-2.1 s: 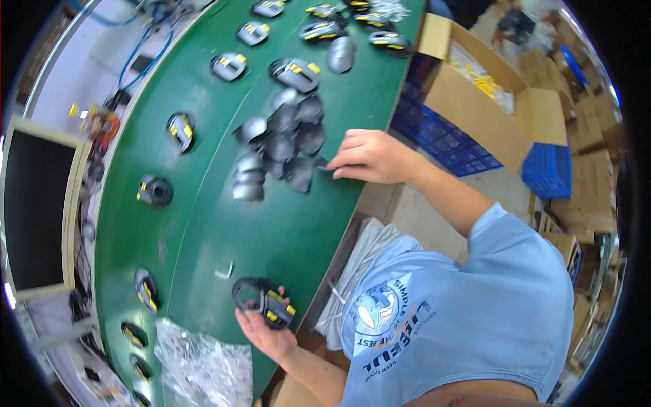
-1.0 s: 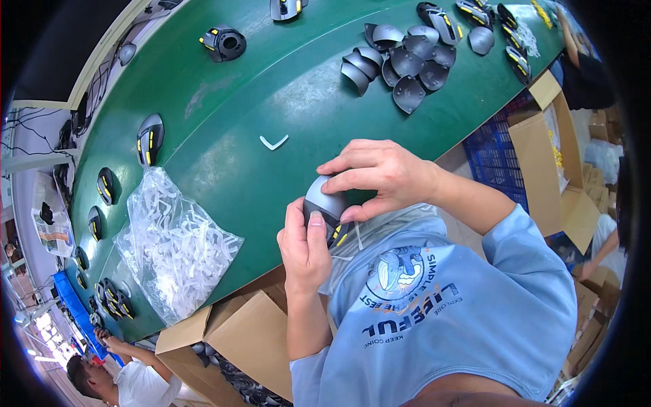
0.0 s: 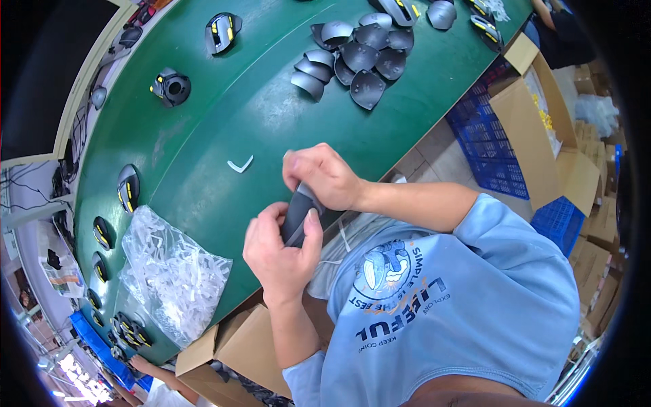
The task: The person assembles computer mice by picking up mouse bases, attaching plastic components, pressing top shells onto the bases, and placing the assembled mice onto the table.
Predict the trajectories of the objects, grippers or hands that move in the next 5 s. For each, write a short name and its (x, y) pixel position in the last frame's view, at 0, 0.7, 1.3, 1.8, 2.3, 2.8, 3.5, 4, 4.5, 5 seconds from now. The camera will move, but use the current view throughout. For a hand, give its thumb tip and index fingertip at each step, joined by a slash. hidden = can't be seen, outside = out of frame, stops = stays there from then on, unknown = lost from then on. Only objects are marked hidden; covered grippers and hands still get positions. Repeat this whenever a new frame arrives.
black mouse base with yellow buttons: (299, 218) (339, 175) (262, 218) (233, 271) (254, 245) (275, 221) (103, 239) stops
gray mouse top shell: (308, 195) (314, 172) (277, 209) (296, 205) (288, 202) (274, 199) hidden hidden hidden hidden
black mouse base with yellow buttons: (171, 88) (171, 88) (171, 88) (171, 88) (171, 88) (171, 88) (140, 127) (223, 188) (253, 215) (269, 234)
white V-shaped plastic piece: (240, 168) (240, 168) (240, 168) (240, 168) (240, 168) (240, 168) (225, 156) (249, 166) (274, 168) (264, 225)
left hand: (307, 213)/(288, 211) (319, 199)/(301, 210) (273, 231)/(266, 202) (309, 219)/(281, 216) (299, 213)/(265, 216) (282, 213)/(251, 216) (150, 115)/(131, 146) (252, 198)/(215, 178) (222, 221)/(222, 186) (227, 231)/(250, 193)
right hand: (291, 161)/(298, 185) (300, 113)/(300, 159) (300, 220)/(298, 210) (314, 220)/(292, 186) (305, 230)/(281, 188) (294, 223)/(272, 182) (238, 157)/(242, 147) (263, 165)/(267, 158) (287, 168)/(281, 172) (285, 217)/(279, 213)

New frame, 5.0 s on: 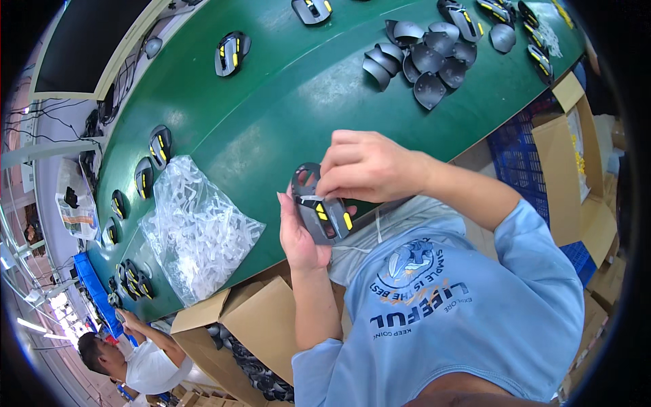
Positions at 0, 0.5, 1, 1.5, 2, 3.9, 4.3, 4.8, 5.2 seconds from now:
black mouse base with yellow buttons: (319, 206) (324, 200) (342, 206) (338, 206) (332, 207) (350, 194) (357, 224) (367, 231) (371, 231)
white V-shaped plastic piece: (311, 198) (324, 198) (323, 220) (331, 216) (325, 213) hidden hidden hidden hidden
gray mouse top shell: (428, 91) (428, 91) (428, 91) (428, 91) (428, 91) (346, 173) (364, 204) (383, 213) (388, 213)
left hand: (270, 197)/(300, 166) (297, 199)/(307, 177) (298, 218)/(314, 191) (308, 208)/(327, 192) (298, 207)/(317, 186) (322, 181)/(330, 169) (335, 191)/(360, 181) (348, 205)/(374, 198) (351, 206)/(369, 197)
right hand: (334, 194)/(329, 189) (331, 193)/(314, 157) (332, 210)/(313, 179) (339, 201)/(325, 177) (346, 211)/(345, 199) (367, 150)/(361, 151) (384, 218)/(358, 204) (402, 227)/(377, 207) (404, 234)/(377, 205)

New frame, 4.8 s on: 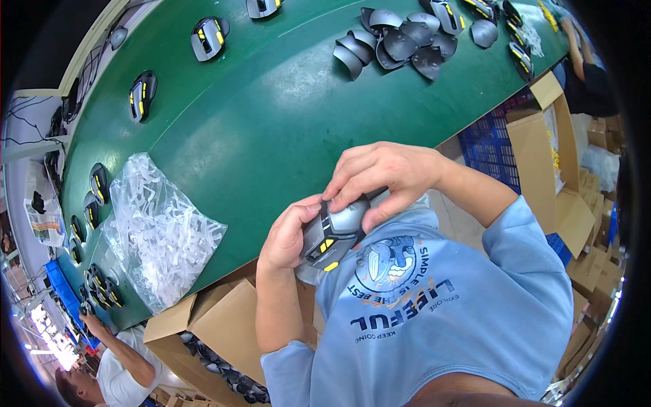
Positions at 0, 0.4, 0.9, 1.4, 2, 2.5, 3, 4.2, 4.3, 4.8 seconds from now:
black mouse base with yellow buttons: (332, 234) (337, 233) (336, 227) (321, 187) (288, 175) (287, 173) (285, 172) (272, 183) (261, 177) (128, 140)
gray mouse top shell: (349, 215) (354, 214) (352, 202) (340, 158) (297, 151) (304, 160) (303, 160) (268, 162) (259, 159) hidden
left hand: (311, 205)/(339, 196) (314, 206)/(334, 195) (317, 203)/(340, 197) (329, 186)/(306, 205) (230, 182)/(266, 162) (297, 185)/(267, 165) (304, 179)/(262, 171) (242, 191)/(259, 168) (241, 190)/(250, 170) (118, 132)/(116, 153)
right hand: (369, 229)/(342, 208) (372, 236)/(342, 206) (371, 219)/(339, 190) (316, 105)/(321, 157) (318, 149)/(306, 148) (320, 196)/(307, 161) (315, 197)/(307, 150) (296, 160)/(282, 174) (293, 157)/(277, 169) (302, 157)/(290, 163)

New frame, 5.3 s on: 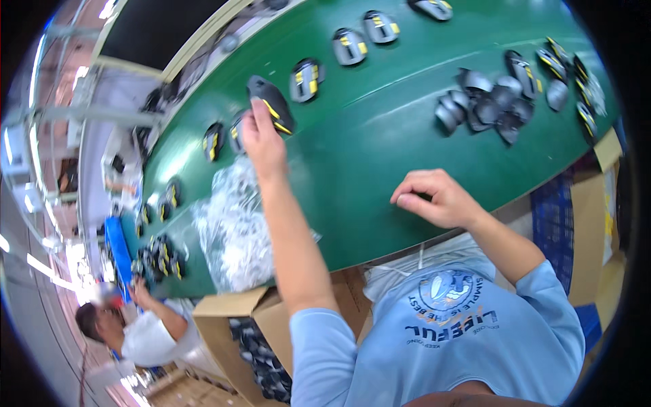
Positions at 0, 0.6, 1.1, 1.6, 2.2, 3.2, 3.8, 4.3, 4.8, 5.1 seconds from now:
black mouse base with yellow buttons: (271, 105) (317, 282) (361, 236) (379, 226) (410, 197) (400, 228) (409, 240) (412, 245) (414, 248) (412, 254)
white V-shaped plastic piece: hidden hidden (353, 232) (373, 234) hidden hidden hidden hidden hidden hidden
gray mouse top shell: hidden hidden hidden hidden hidden (410, 216) (420, 228) (427, 233) (432, 240) (431, 242)
left hand: (253, 102)/(268, 102) (306, 285)/(308, 260) (348, 231)/(352, 218) (355, 226)/(360, 219) (379, 185)/(365, 184) (414, 229)/(395, 205) (416, 244)/(408, 214) (419, 256)/(416, 225) (417, 259)/(419, 229) (417, 263)/(423, 231)
right hand: (402, 199)/(399, 200) (267, 188)/(269, 184) (375, 247)/(375, 231) (378, 235)/(364, 206) (450, 157)/(448, 129) (403, 203)/(396, 192) (435, 239)/(413, 219) (440, 250)/(419, 221) (443, 257)/(427, 228) (444, 261)/(422, 230)

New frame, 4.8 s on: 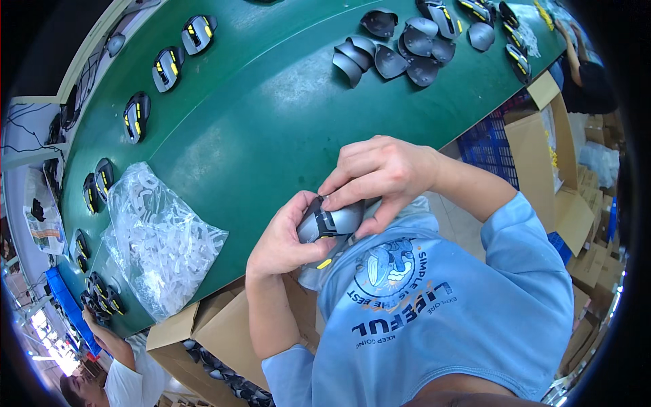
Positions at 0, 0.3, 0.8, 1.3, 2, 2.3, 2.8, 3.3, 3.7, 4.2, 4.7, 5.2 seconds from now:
black mouse base with yellow buttons: (328, 229) (328, 236) (306, 192) (337, 202) (302, 179) (302, 184) (305, 181) (294, 187) (311, 169) (311, 178) (309, 181) (319, 167)
gray mouse top shell: (346, 217) (345, 219) (329, 178) (345, 179) (309, 172) (316, 174) (320, 172) (304, 176) (318, 153) (324, 154) (318, 156) (314, 149)
left hand: (334, 242)/(330, 205) (333, 248)/(333, 208) (316, 210)/(291, 178) (351, 199)/(329, 184) (312, 197)/(285, 164) (320, 196)/(283, 178) (328, 193)/(288, 182) (308, 186)/(274, 183) (303, 179)/(295, 166) (311, 187)/(298, 170) (261, 170)/(286, 166) (269, 178)/(295, 157)
right hand: (364, 234)/(333, 207) (366, 238)/(329, 210) (340, 180)/(315, 161) (322, 131)/(337, 171) (329, 192)/(317, 166) (325, 214)/(318, 167) (330, 207)/(318, 152) (321, 201)/(312, 159) (335, 172)/(314, 130) (337, 180)/(319, 140) (341, 165)/(312, 136) (344, 145)/(326, 149)

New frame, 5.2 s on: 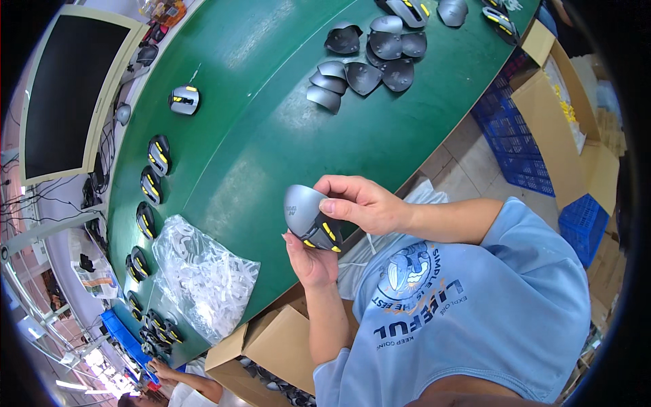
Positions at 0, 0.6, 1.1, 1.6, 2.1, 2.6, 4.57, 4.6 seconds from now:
black mouse base with yellow buttons: (313, 220) (316, 211) (303, 234) (307, 226) (241, 127) (206, 80) stops
gray mouse top shell: (303, 207) (305, 196) (307, 245) (312, 232) (233, 109) (206, 67) stops
black mouse base with yellow buttons: (159, 155) (159, 155) (159, 155) (159, 155) (159, 155) hidden (294, 218) (295, 218)
left hand: (276, 234)/(297, 208) (280, 230)/(302, 200) (263, 268)/(289, 218) (288, 261)/(300, 231) (238, 114)/(242, 110) (150, 123)/(134, 153) (278, 224)/(280, 215) (278, 224)/(279, 214)
right hand: (324, 203)/(311, 208) (322, 196)/(310, 207) (330, 260)/(310, 249) (332, 240)/(323, 234) (320, 142)/(307, 136) (345, 182)/(340, 186) (300, 221)/(280, 195) (300, 223)/(283, 201)

